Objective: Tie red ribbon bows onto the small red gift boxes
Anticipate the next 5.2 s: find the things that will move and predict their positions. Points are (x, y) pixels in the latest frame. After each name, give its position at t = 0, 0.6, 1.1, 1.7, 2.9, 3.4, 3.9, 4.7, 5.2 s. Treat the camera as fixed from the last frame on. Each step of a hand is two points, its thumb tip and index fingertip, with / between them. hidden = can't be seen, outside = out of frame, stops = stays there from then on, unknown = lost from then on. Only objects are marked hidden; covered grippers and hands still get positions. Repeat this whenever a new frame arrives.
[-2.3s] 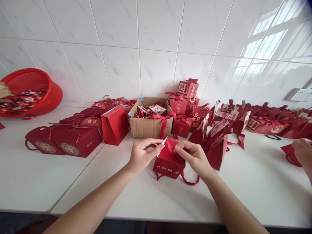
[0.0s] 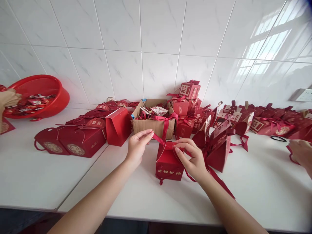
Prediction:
red satin ribbon: (164, 143) (164, 144) (162, 146) (169, 147) (163, 146) stops
left hand: (155, 134)/(153, 130) (148, 138)/(149, 135) (140, 151)/(143, 144) (162, 141)/(159, 148) (154, 143)/(142, 145) (152, 140)/(140, 144) (152, 140)/(140, 144) (152, 141)/(141, 145) (152, 143)/(141, 146)
right hand: (177, 149)/(174, 149) (179, 146)/(176, 146) (181, 143)/(180, 145) (179, 143)/(184, 148) (182, 140)/(191, 155) (179, 149)/(184, 153) (182, 146)/(189, 154) (181, 145)/(190, 158) (182, 147)/(184, 153)

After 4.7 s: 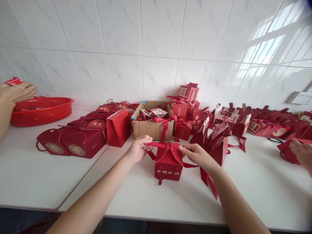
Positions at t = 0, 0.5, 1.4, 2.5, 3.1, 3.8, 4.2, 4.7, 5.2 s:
small red gift box with gold lettering: (169, 163) (168, 163) (169, 163) (167, 164) (168, 160) (168, 150) stops
red satin ribbon: (163, 146) (163, 146) (169, 146) (168, 154) (168, 152) (168, 141) stops
left hand: (151, 142)/(141, 145) (152, 144)/(141, 146) (153, 144)/(141, 147) (151, 151)/(141, 149) (155, 154)/(145, 154) (153, 141)/(143, 145) (147, 136)/(138, 143) (155, 145)/(145, 150) (156, 147)/(148, 152)
right hand: (179, 146)/(189, 158) (180, 147)/(183, 154) (183, 141)/(191, 152) (181, 156)/(193, 162) (179, 151)/(188, 163) (181, 142)/(184, 150) (182, 141)/(185, 150) (181, 142)/(186, 152) (179, 144)/(186, 154)

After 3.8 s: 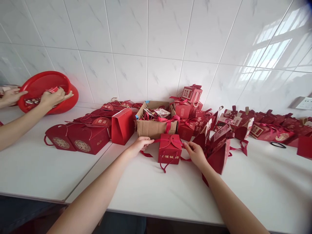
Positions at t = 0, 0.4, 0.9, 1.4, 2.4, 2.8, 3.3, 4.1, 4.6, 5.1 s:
red satin ribbon: (170, 141) (169, 141) (169, 142) (169, 141) (170, 141) (170, 142) (168, 141) (166, 137) (167, 134) (167, 119)
left hand: (156, 140)/(146, 144) (151, 135)/(142, 142) (157, 144)/(148, 149) (158, 146)/(150, 150) (159, 145)/(153, 149) (156, 145)/(150, 149) (148, 139)/(143, 143) (131, 122)/(131, 130) (139, 96)/(145, 104) (165, 101)/(166, 100)
right hand: (183, 142)/(186, 150) (184, 142)/(187, 151) (183, 142)/(187, 152) (182, 144)/(187, 154) (182, 145)/(190, 155) (183, 144)/(194, 153) (184, 145)/(191, 155) (193, 137)/(201, 148) (200, 118)/(193, 125) (178, 107)/(177, 103)

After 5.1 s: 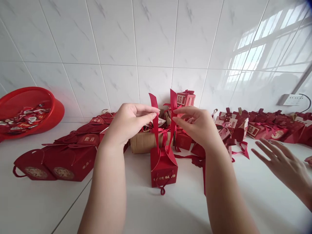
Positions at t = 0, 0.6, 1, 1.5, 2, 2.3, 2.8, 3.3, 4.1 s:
small red gift box with gold lettering: (164, 168) (163, 173) (171, 183) (171, 182) (171, 182) (171, 182) (171, 182) (171, 182) (173, 194)
red satin ribbon: (163, 133) (169, 129) (173, 127) (177, 119) (176, 119) (175, 121) (173, 125) (169, 131) (167, 159)
left hand: (159, 114)/(160, 111) (163, 115)/(169, 109) (167, 115)/(172, 111) (175, 113)/(174, 113) (180, 118)/(174, 111) (177, 116)/(175, 114) (175, 121)/(173, 117) (167, 119)/(170, 116) (117, 146)/(124, 138)
right hand: (175, 118)/(172, 114) (185, 116)/(183, 110) (187, 116)/(186, 111) (185, 112)/(184, 102) (182, 117)/(179, 116) (179, 121)/(176, 114) (179, 117)/(171, 116) (183, 130)/(175, 132) (212, 154)/(216, 163)

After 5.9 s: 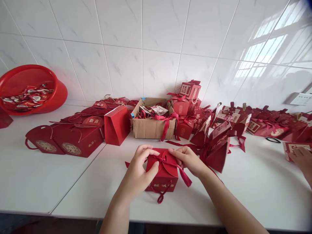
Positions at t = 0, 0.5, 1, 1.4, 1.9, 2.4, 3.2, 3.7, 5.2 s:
small red gift box with gold lettering: (162, 171) (162, 171) (161, 168) (161, 168) (162, 169) (166, 169) (173, 169) (173, 167) (193, 178)
red satin ribbon: (163, 159) (163, 159) (162, 155) (161, 156) (162, 157) (166, 157) (170, 155) (169, 155) (178, 150)
left hand: (156, 160)/(160, 157) (155, 158)/(149, 145) (154, 154)/(147, 159) (155, 159)/(145, 164) (155, 160)/(142, 165) (159, 160)/(150, 155) (165, 162)/(156, 157) (162, 158)/(156, 155) (182, 144)/(185, 152)
right hand: (169, 149)/(180, 165) (172, 149)/(182, 162) (170, 155)/(180, 162) (171, 153)/(183, 160) (174, 156)/(189, 158) (186, 150)/(183, 157) (177, 148)/(174, 146) (178, 148)/(177, 148) (177, 153)/(175, 158)

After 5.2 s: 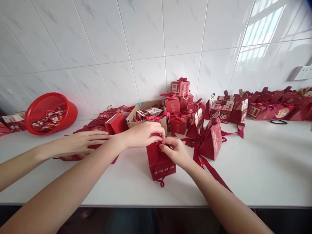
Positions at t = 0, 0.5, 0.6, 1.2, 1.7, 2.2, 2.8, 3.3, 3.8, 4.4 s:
small red gift box with gold lettering: (162, 162) (163, 162) (162, 162) (161, 164) (161, 162) (160, 161) (155, 168) stops
red satin ribbon: (160, 143) (160, 140) (159, 140) (156, 144) (159, 144) (157, 144) (157, 151) (157, 151) (156, 152) (153, 153)
left hand: (162, 138)/(165, 144) (158, 141)/(158, 143) (157, 143)/(156, 145) (157, 146)/(156, 145) (155, 144)/(157, 146) (155, 149)/(156, 147) (151, 149)/(154, 151) (150, 151)/(153, 153) (150, 150)/(153, 152) (146, 151)/(151, 151)
right hand: (161, 146)/(160, 151) (158, 144)/(167, 142) (158, 144)/(167, 145) (159, 145)/(156, 145) (160, 144)/(161, 152) (157, 142)/(158, 151) (161, 148)/(160, 146) (160, 150)/(153, 143) (163, 141)/(160, 139) (163, 150)/(150, 156)

